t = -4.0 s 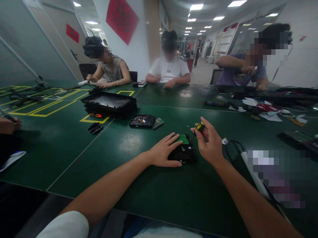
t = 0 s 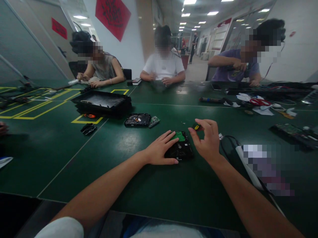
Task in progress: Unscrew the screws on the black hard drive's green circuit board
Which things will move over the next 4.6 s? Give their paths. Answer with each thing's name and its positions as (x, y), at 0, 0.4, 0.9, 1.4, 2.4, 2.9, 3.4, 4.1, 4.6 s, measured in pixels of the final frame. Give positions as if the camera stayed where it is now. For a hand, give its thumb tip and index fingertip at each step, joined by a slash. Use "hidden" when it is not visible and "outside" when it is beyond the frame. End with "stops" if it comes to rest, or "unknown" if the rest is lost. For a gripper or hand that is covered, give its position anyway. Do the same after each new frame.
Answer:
left hand: (176, 164)/(180, 138) (177, 164)/(180, 139) (176, 164)/(180, 139) (177, 164)/(180, 139) (173, 144)/(172, 133) stops

